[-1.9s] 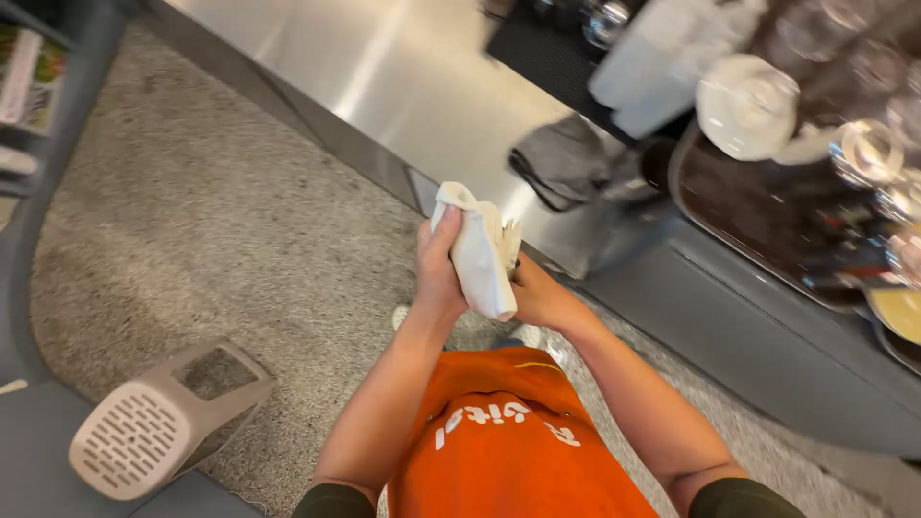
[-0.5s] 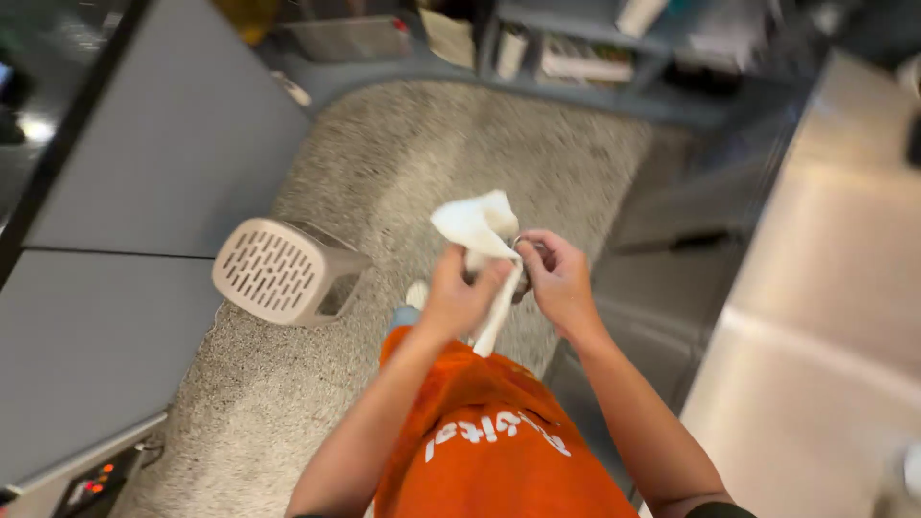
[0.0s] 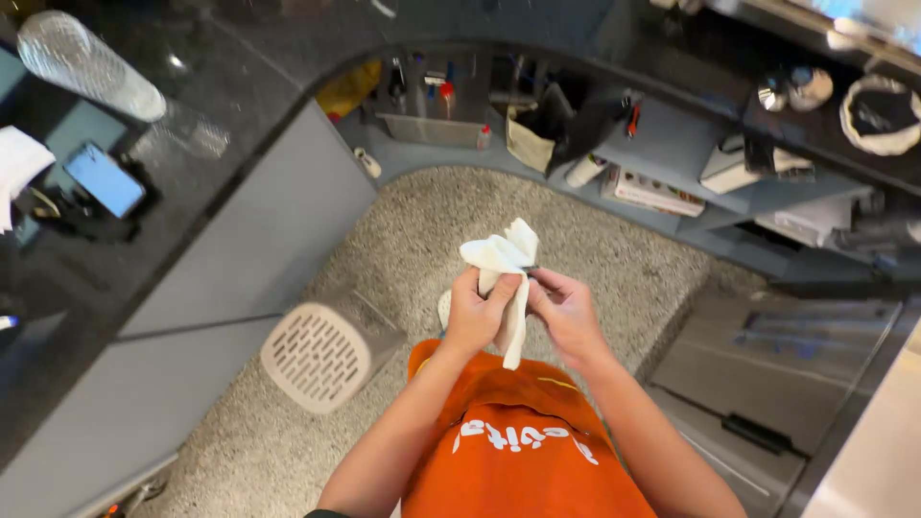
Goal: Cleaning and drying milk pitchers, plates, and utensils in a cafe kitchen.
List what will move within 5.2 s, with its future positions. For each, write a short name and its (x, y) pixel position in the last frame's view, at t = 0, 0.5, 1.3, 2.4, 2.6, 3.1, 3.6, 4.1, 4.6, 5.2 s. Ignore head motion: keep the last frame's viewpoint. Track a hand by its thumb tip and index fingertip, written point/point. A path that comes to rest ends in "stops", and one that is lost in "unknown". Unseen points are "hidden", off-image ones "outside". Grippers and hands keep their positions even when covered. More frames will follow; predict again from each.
white cloth: (504, 269) (498, 87) outside outside outside outside outside outside outside outside
small steel cup: (530, 273) (522, 81) outside outside outside outside outside outside outside outside
left hand: (514, 277)/(512, 268) (505, 79)/(503, 76) outside outside outside outside outside outside outside outside
right hand: (529, 287)/(519, 274) (510, 90)/(501, 57) outside outside outside outside outside outside outside outside

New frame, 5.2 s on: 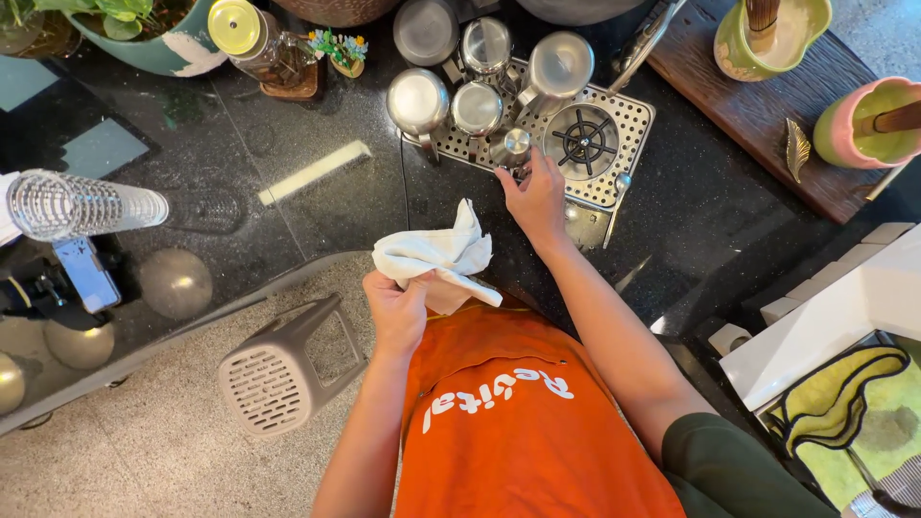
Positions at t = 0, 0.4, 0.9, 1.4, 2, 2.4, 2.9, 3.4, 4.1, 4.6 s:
white cloth: (437, 259) (423, 273) (320, 411) outside outside outside outside outside outside outside
small steel cup: (509, 155) (478, 155) (478, 155) hidden hidden hidden hidden hidden hidden hidden
small steel jigger: (517, 142) (498, 137) (498, 137) hidden hidden hidden hidden hidden hidden hidden
left hand: (430, 269)/(429, 260) (438, 293)/(441, 285) outside outside outside outside outside outside outside outside
right hand: (498, 172)/(528, 148) (458, 313)/(442, 234) (305, 397)/(306, 382) outside outside outside outside outside outside outside

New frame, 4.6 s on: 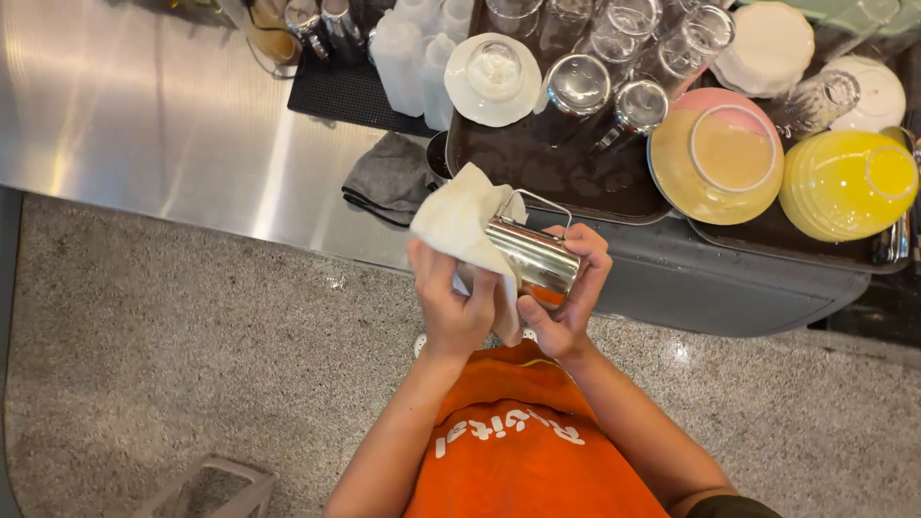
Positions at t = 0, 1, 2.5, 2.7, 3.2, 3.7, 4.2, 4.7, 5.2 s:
white cloth: (468, 230) (854, 308) outside outside outside outside outside outside outside
small steel milk pitcher: (535, 259) (799, 366) outside outside outside outside outside outside outside
left hand: (494, 256)/(473, 230) (863, 333)/(883, 331) outside outside outside outside outside outside outside
right hand: (523, 301)/(574, 240) (844, 391)/(820, 359) outside outside outside outside outside outside outside

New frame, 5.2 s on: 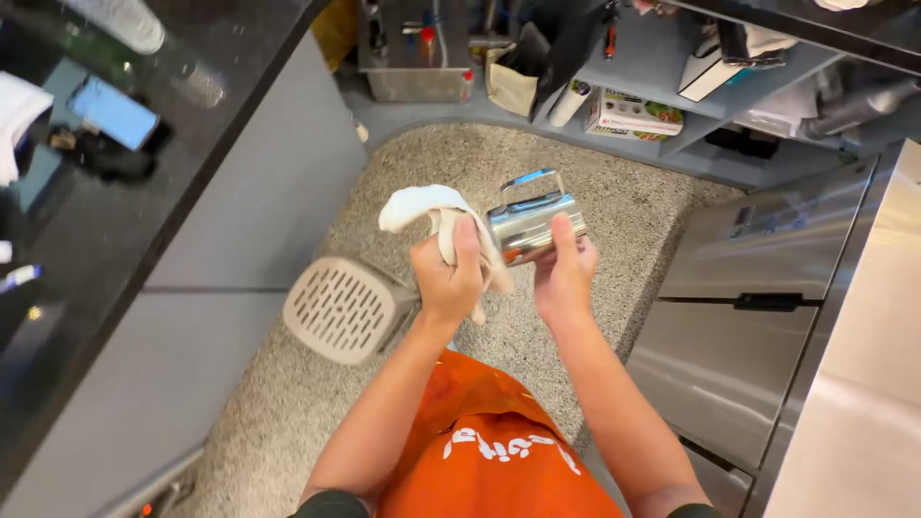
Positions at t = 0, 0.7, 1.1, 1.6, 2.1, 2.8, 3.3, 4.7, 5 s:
white cloth: (446, 227) (477, 16) outside outside outside outside outside outside outside
small steel milk pitcher: (535, 227) (533, 34) outside outside outside outside outside outside outside
left hand: (463, 219)/(477, 249) (534, 81)/(507, 12) outside outside outside outside outside outside outside
right hand: (558, 223)/(553, 215) (585, 60)/(564, 70) outside outside outside outside outside outside outside

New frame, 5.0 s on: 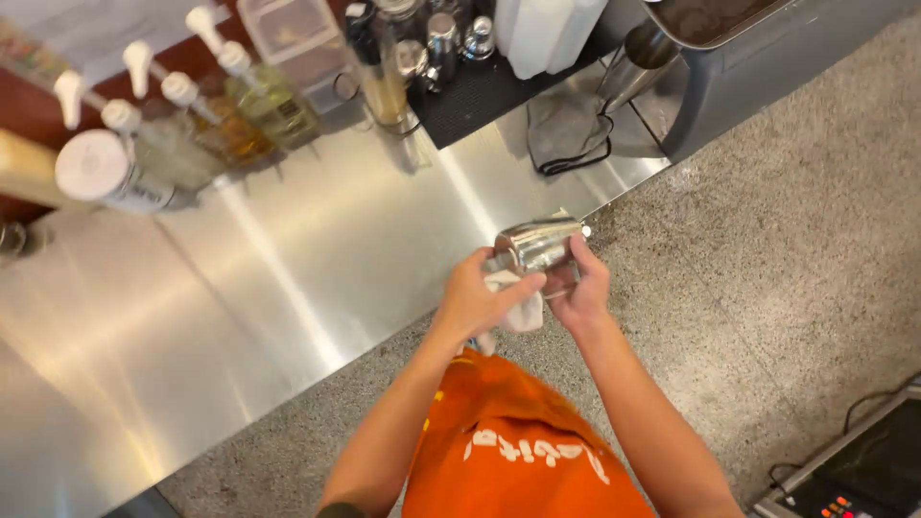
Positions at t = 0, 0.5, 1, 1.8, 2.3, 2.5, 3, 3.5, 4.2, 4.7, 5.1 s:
white cloth: (514, 305) (438, 149) (457, 113) (481, 106) (612, 95) (648, 86) (744, 29) outside outside outside outside
small steel milk pitcher: (540, 245) (494, 96) (496, 54) stops
large steel milk pitcher: hidden outside outside outside outside outside outside outside outside (748, 25) outside
left hand: (535, 276)/(508, 253) (518, 97)/(480, 104) (517, 56)/(484, 69) (537, 62)/(498, 81) (605, 72)/(597, 72) (637, 71)/(624, 64) (719, 27)/(705, 10) outside outside outside outside
right hand: (583, 232)/(558, 225) (528, 104)/(512, 113) (518, 79)/(501, 84) (546, 98)/(533, 97) (697, 44)/(693, 40) outside outside outside outside outside outside

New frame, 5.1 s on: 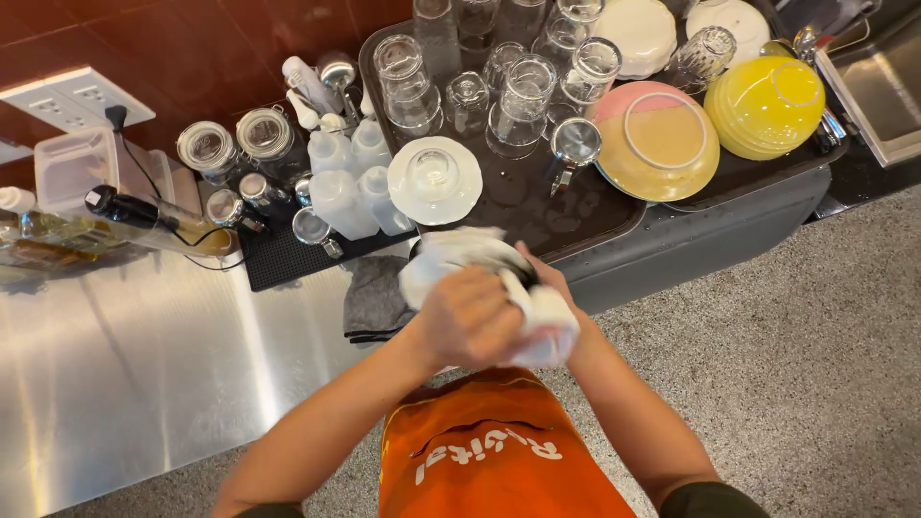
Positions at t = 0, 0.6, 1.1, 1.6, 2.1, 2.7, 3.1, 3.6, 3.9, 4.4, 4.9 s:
white cloth: (489, 288) (498, 293) (481, 328) (530, 334) (562, 305) (473, 333) (390, 433) (223, 453) (245, 493) outside (248, 481)
large steel milk pitcher: (518, 276) (523, 268) (521, 305) (562, 296) (604, 283) (541, 276) (432, 352) (355, 396) (297, 451) (288, 447) (317, 428)
left hand: (544, 340)/(500, 331) (538, 321)/(509, 296) (449, 292)/(457, 296) (468, 274)/(494, 302) (523, 243)/(547, 280) (458, 324)/(461, 307) (373, 431)/(358, 384) (195, 434)/(246, 416) (200, 448)/(261, 402) (239, 510)/(186, 437) (216, 430)/(260, 403)
right hand: (521, 251)/(477, 243) (530, 246)/(495, 257) (550, 263)/(508, 267) (566, 275)/(527, 272) (607, 312)/(620, 227) (615, 248)/(529, 240) (432, 366)/(427, 322) (372, 374)/(345, 361) (268, 490)/(302, 397) (274, 499)/(289, 409) (335, 377)/(272, 371)

